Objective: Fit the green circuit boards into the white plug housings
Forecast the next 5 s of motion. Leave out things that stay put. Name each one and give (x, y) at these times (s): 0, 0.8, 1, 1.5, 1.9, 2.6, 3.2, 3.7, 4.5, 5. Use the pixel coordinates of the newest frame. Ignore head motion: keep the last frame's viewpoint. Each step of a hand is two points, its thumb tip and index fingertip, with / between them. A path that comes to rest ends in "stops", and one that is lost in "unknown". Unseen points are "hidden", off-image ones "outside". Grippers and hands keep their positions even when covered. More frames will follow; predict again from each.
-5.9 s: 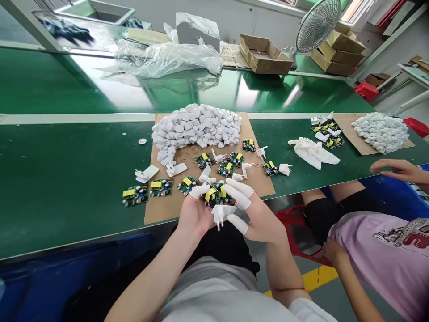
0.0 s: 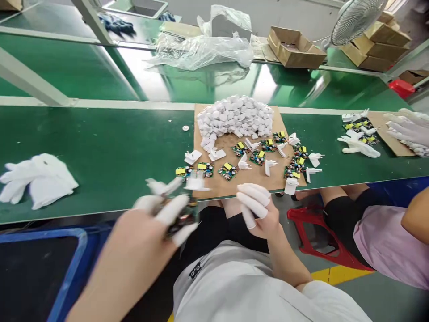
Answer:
green circuit board with white plug: hidden (275, 180) (274, 181) (292, 184) (276, 180) (286, 172) stops
green circuit board with white plug: hidden (241, 203) (243, 200) (224, 207) (215, 212) (212, 217) (237, 203) (242, 211) (242, 202) (237, 200)
green circuit board with white plug: hidden (251, 207) (252, 200) (239, 207) (231, 212) (229, 216) (256, 200) (268, 208) (267, 200) (263, 198)
right hand: (245, 207)/(235, 198) (270, 191)/(268, 183) (270, 188)/(268, 177) (285, 189)/(288, 180) (272, 182)/(270, 177) (287, 177)/(282, 172) (262, 195)/(256, 179) (271, 218)/(263, 196) (269, 202)/(266, 189) (266, 199)/(262, 186)

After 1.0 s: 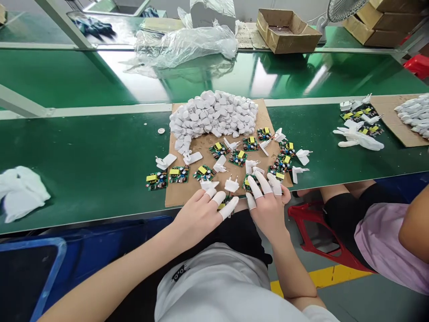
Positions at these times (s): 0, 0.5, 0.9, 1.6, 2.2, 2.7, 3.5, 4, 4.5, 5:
green circuit board with white plug: (251, 183) (262, 189) (254, 182) (259, 174) (256, 174) stops
green circuit board with white plug: (218, 206) (178, 219) (167, 226) (170, 230) (199, 213) (199, 224) (209, 210) (205, 208) (205, 205) (220, 186)
green circuit board with white plug: (227, 205) (197, 218) (187, 225) (190, 227) (223, 208) (228, 219) (235, 207) (230, 206) (226, 205) (238, 179)
left hand: (218, 204)/(232, 199) (192, 217)/(201, 199) (183, 221)/(183, 207) (185, 227)/(191, 215) (192, 221)/(202, 224) (198, 225)/(204, 219) (208, 208)/(209, 199) (203, 206)/(203, 196) (203, 205)/(204, 199) (215, 190)/(214, 190)
right hand: (250, 190)/(248, 179) (261, 192)/(262, 184) (252, 184)/(251, 178) (264, 179)/(259, 173) (224, 203)/(229, 183) (231, 231)/(224, 205) (238, 209)/(235, 195) (234, 206)/(229, 192) (226, 205)/(222, 192) (238, 186)/(236, 174)

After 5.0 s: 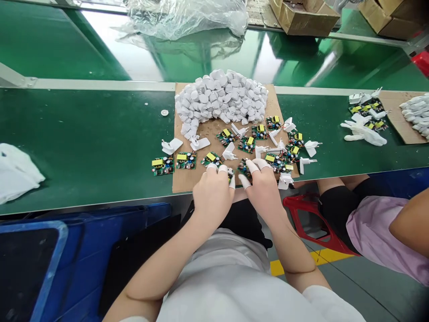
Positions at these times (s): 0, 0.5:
left hand: (224, 178)/(222, 177) (237, 184)/(223, 172)
right hand: (247, 175)/(244, 163) (255, 169)/(251, 161)

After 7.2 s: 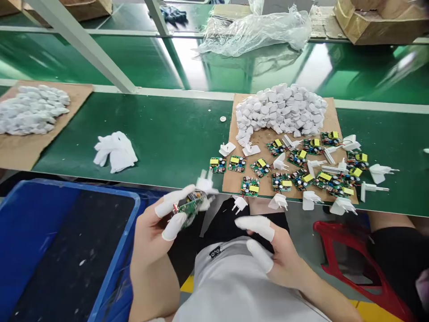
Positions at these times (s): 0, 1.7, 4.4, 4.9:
green circuit board with white plug: (194, 199) hidden (224, 179) (224, 179)
green circuit board with white plug: (184, 208) (144, 209) hidden (189, 183)
left hand: (189, 208)/(187, 194) (147, 208)/(139, 204) unknown
right hand: (244, 240)/(233, 224) (224, 187)/(217, 179) unknown

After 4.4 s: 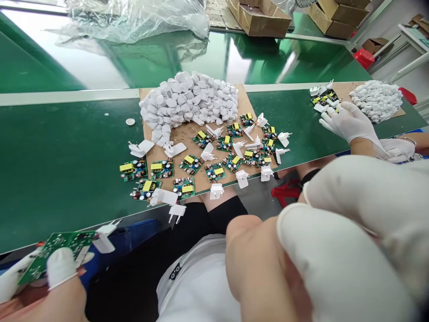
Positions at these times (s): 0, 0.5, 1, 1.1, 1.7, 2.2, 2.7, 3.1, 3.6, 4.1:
green circuit board with white plug: hidden (42, 223) (150, 126) (156, 124) (178, 46) (169, 100) (180, 209) (182, 221) (187, 225) (187, 221)
white oval putty pad: hidden hidden hidden hidden (192, 57) (175, 109) (182, 213) (186, 219) (191, 223) (188, 222)

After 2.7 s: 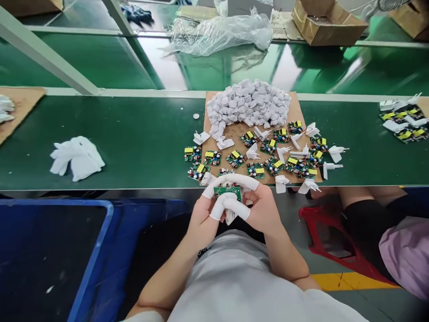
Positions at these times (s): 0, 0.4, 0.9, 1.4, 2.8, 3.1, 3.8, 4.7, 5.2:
green circuit board with white plug: (228, 194) (228, 205) (233, 209) (233, 206) (235, 205) (233, 202) (233, 202) (237, 204) (231, 204)
white oval putty pad: (229, 198) (232, 204) (236, 209) (235, 207) (234, 207) (234, 202) (234, 203) (237, 204) (233, 203)
left hand: (227, 193)/(229, 176) (231, 201)/(232, 186) (230, 198)/(238, 184) (232, 201)/(235, 181) (240, 212)/(244, 182) unknown
right hand: (219, 200)/(218, 183) (227, 205)/(218, 192) (223, 216)/(219, 197) (235, 206)/(224, 190) (233, 210)/(226, 189) (232, 212)/(228, 184) (230, 206)/(222, 188) (227, 198)/(227, 198) (224, 208)/(219, 194)

